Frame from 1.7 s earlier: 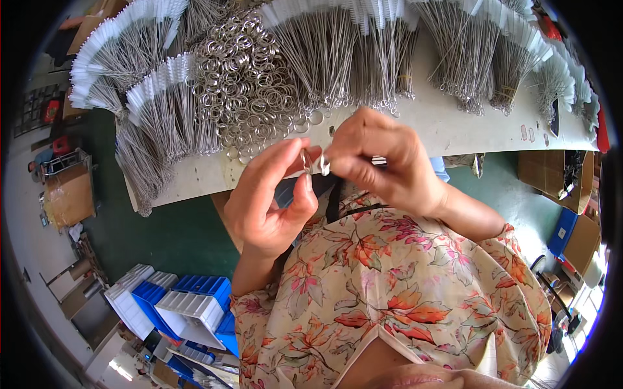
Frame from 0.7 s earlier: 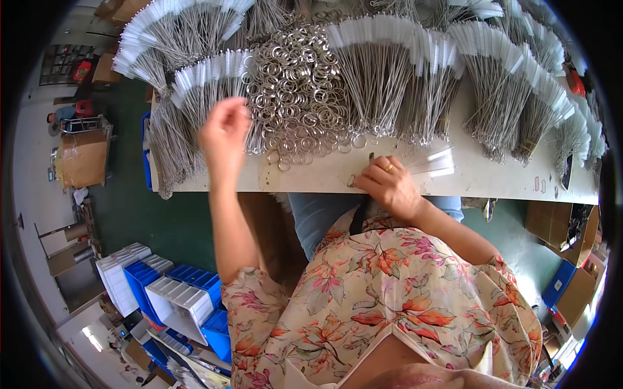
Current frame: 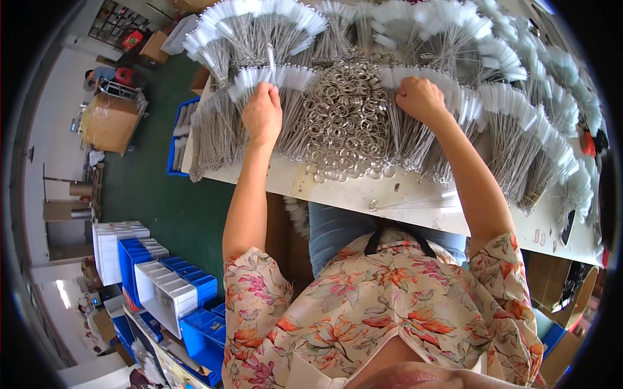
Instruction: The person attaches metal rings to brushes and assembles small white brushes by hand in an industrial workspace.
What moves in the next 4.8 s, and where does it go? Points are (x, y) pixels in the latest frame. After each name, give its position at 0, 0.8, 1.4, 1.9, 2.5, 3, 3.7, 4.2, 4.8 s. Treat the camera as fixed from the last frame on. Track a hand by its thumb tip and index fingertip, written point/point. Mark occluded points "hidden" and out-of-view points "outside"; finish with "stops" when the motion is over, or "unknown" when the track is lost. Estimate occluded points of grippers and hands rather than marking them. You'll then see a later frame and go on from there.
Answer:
bunch of white wire brushes: (423, 202) (423, 202) (423, 202) (423, 202) (423, 202) hidden hidden (425, 203) (439, 211)
metal ring: (374, 204) (374, 204) (374, 204) (374, 204) (374, 204) (374, 204) (374, 204) (373, 204) (390, 200)
bunch of thin white wire brushes: hidden (533, 94) (581, 151) (576, 175) (557, 132) (435, 204) (421, 207) (517, 238) (398, 216)
left hand: (273, 89)/(268, 90) (213, 130)/(212, 134) (194, 107)/(193, 102) (246, 117)/(253, 114) (462, 156)/(470, 138) (443, 179)/(449, 175) (419, 221)/(420, 194) (369, 207)/(364, 202) (381, 194)/(390, 186)
right hand: (401, 97)/(406, 93) (529, 106)/(532, 106) (572, 150)/(566, 144) (566, 173)/(568, 175) (540, 146)/(522, 137) (471, 143)/(452, 140) (426, 208)/(422, 213) (477, 225)/(474, 220) (406, 218)/(401, 210)

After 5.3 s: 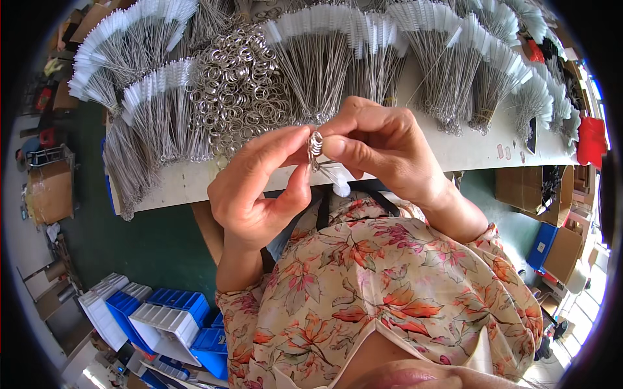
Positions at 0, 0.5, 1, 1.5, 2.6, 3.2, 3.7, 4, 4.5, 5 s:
bunch of white wire brushes: (329, 173) (322, 176) (294, 187) (229, 219) hidden hidden hidden hidden hidden hidden
metal ring: (312, 151) (301, 162) (277, 173) (183, 226) hidden hidden hidden hidden hidden hidden
bunch of thin white wire brushes: (318, 146) (325, 169) (300, 186) (216, 237) hidden hidden hidden hidden hidden hidden
bunch of white wire brushes: hidden hidden hidden hidden hidden outside outside outside outside (477, 12)
left hand: (301, 157)/(300, 127) (296, 151)/(294, 137) (257, 162)/(269, 163) (169, 217)/(188, 217) (185, 233)/(183, 230) (147, 42)/(139, 49) (192, 17)/(180, 26) (195, 17)/(193, 24) (167, 20)/(168, 21) (178, 30)/(177, 35)
right hand: (331, 147)/(318, 148) (324, 158)/(319, 151) (306, 178)/(300, 171) (267, 184)/(259, 179) (296, 176)/(290, 176) outside outside outside outside (474, 18)/(479, 20)

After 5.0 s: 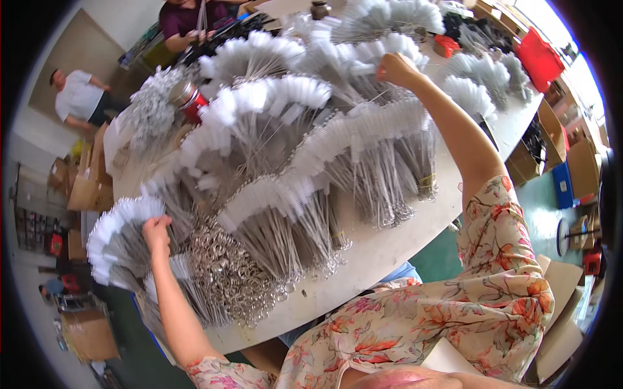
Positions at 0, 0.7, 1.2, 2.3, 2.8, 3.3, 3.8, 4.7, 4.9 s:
bunch of white wire brushes: (378, 66) (277, 175) (324, 288) (402, 230) (331, 280) (336, 276) (294, 307) (339, 280) (335, 283)
metal ring: hidden hidden hidden (264, 275) (256, 295) (282, 313) (270, 323) (295, 313) (294, 317)
left hand: (164, 215)/(165, 218) (242, 252)/(247, 236) (314, 281)/(307, 280) (266, 278)/(260, 279) (243, 293)/(248, 291) (274, 315)/(277, 306) (272, 327)/(251, 317) (185, 283)/(180, 287) (180, 287)/(179, 289)
right hand: (378, 75)/(383, 72) (255, 206)/(248, 218) (301, 244)/(290, 256) (353, 263)/(359, 261) (289, 299)/(288, 295) (299, 323)/(290, 323) (280, 320)/(277, 319) (309, 307)/(299, 308) (251, 236)/(248, 229)

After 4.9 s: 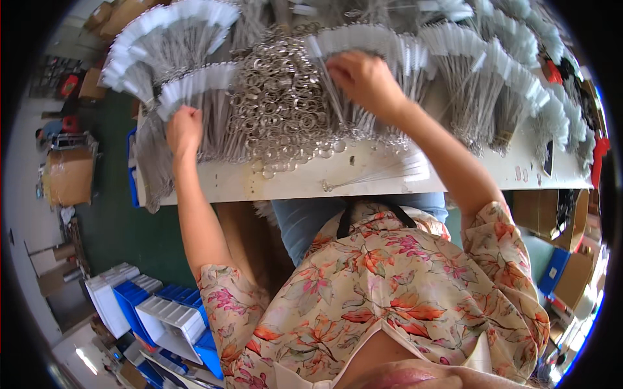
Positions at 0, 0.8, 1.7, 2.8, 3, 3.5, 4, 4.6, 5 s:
bunch of white wire brushes: (382, 175) (382, 175) (382, 175) (382, 175) (382, 175) hidden hidden (386, 172) (393, 167)
bunch of thin white wire brushes: hidden (480, 49) (565, 111) (513, 71) (421, 92) (395, 141) (371, 170) (492, 180) (343, 194)
left hand: (198, 110)/(194, 113) (155, 128)/(156, 131) (132, 151)/(132, 144) (372, 113)/(383, 96) (406, 113)/(406, 91) (380, 142)/(389, 135) (372, 194)/(372, 147) (324, 185)/(316, 186) (324, 177)/(328, 167)
right hand: (334, 71)/(333, 65) (483, 50)/(479, 51) (561, 113)/(558, 108) (510, 90)/(490, 88) (404, 118)/(383, 91) (415, 81)/(392, 76) (380, 167)/(373, 168) (453, 174)/(452, 170) (353, 195)/(346, 189)

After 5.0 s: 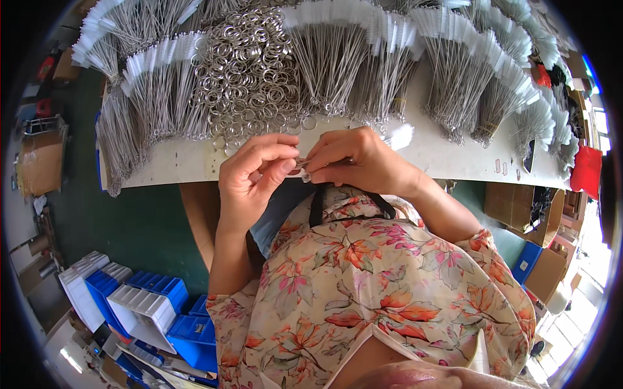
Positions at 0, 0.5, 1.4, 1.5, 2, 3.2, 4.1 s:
bunch of white wire brushes: (365, 149) (344, 177) (317, 171) (320, 186) (291, 173) (275, 174) (244, 216)
metal ring: (296, 167) (311, 162) (302, 149) (297, 154) (290, 154) (282, 130) hidden
bunch of thin white wire brushes: (308, 177) (320, 173) (328, 159) (329, 164) (313, 167) (271, 188) (241, 217)
left hand: (286, 158)/(290, 147) (293, 159)/(305, 143) (279, 153)/(289, 118) (277, 153)/(287, 120) (276, 138)/(278, 127) (215, 159)/(229, 156) (261, 191)/(257, 191)
right hand: (319, 178)/(311, 172) (326, 174)/(316, 172) (316, 150)/(311, 144) (314, 160)/(309, 154) (311, 150)/(303, 149) (264, 174)/(262, 166) (282, 171)/(283, 170)

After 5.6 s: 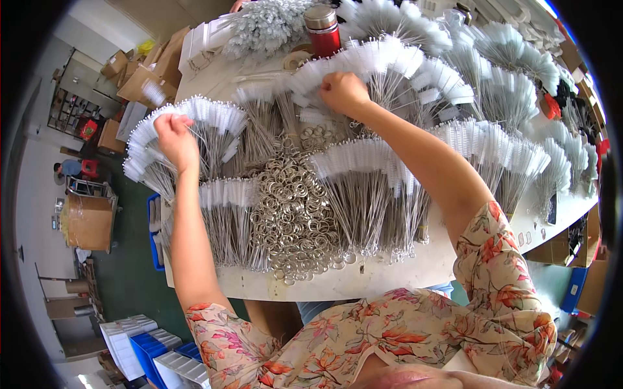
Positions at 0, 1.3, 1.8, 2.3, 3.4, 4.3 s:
bunch of white wire brushes: (323, 86) (502, 32) (505, 69) (488, 33) (335, 279) (440, 259)
left hand: (178, 116)/(179, 117) (221, 255)/(229, 243) (252, 256)/(265, 253) (332, 249)/(342, 237) (300, 293)/(285, 228) (340, 258)/(337, 256)
right hand: (318, 92)/(323, 90) (498, 50)/(502, 48) (501, 74)/(502, 77) (488, 32)/(477, 39) (330, 280)/(325, 280) (399, 261)/(401, 259)

